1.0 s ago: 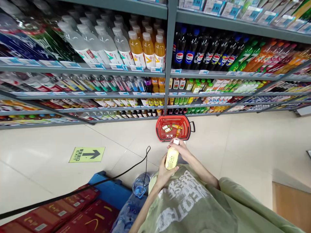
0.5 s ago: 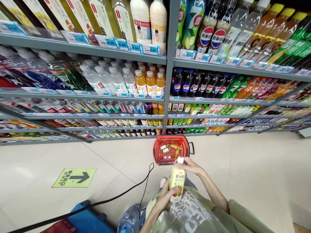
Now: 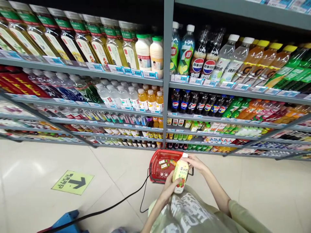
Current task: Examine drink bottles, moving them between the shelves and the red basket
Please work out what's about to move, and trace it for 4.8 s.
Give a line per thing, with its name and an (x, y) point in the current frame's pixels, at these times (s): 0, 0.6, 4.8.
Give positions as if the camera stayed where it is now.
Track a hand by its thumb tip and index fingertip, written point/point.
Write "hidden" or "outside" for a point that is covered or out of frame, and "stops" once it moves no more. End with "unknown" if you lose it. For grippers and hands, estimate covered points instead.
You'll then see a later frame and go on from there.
pale yellow drink bottle with white cap: (180, 174) (191, 167) (171, 123)
left hand: (181, 180)/(180, 171) (194, 174)/(191, 164) unknown
right hand: (180, 159)/(180, 163) (195, 157)/(195, 155) (185, 170)/(186, 170)

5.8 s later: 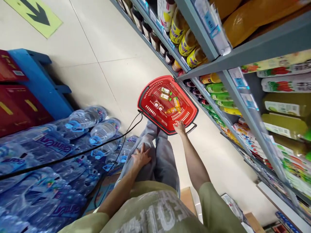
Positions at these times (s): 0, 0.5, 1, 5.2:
orange Qoo juice bottle: (176, 104) (176, 104) (174, 107) outside
left hand: (150, 157)/(149, 149) (145, 138)/(143, 132) (144, 138)/(144, 132) unknown
right hand: (173, 126)/(174, 122) (174, 118)/(175, 115) (174, 117)/(173, 115) unknown

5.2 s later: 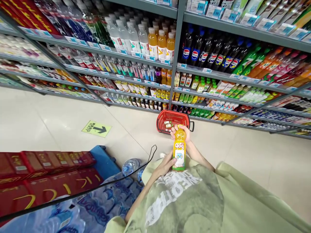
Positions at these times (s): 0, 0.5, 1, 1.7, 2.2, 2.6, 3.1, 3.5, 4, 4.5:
orange Qoo juice bottle: (179, 150) (179, 150) (180, 151) (172, 150) (169, 152) stops
left hand: (176, 158)/(181, 148) (176, 159)/(181, 151) (170, 149)/(172, 148) (170, 153)/(175, 149) (166, 151)/(175, 152) (166, 149)/(174, 150) (165, 150)/(172, 150) (165, 152)/(172, 150) (166, 152)/(172, 148) (165, 152)/(171, 146)
right hand: (174, 124)/(170, 124) (176, 125)/(175, 129) (170, 126)/(166, 128) (164, 128)/(165, 133) (159, 136)/(160, 135) (162, 137)/(163, 135) (161, 137)/(162, 136) stops

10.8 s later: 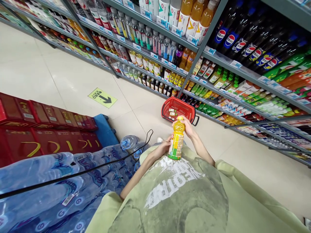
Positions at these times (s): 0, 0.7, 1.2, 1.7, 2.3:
orange Qoo juice bottle: (177, 139) (180, 137) (188, 134) (199, 127) (209, 115)
left hand: (173, 143)/(181, 134) (180, 147)/(176, 135) (187, 153)/(188, 137) (193, 139)/(197, 127) (202, 119)/(199, 118)
right hand: (181, 120)/(177, 119) (187, 120)/(181, 122) (195, 121)/(193, 121) (204, 112)/(207, 119) (219, 107)/(221, 111)

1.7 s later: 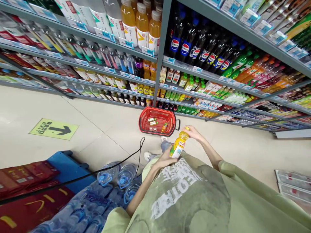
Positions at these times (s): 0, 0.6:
orange Qoo juice bottle: (179, 144) (186, 125)
left hand: (176, 160)/(178, 144) (181, 131)/(179, 129)
right hand: (180, 128)/(185, 133) (194, 116)/(196, 118)

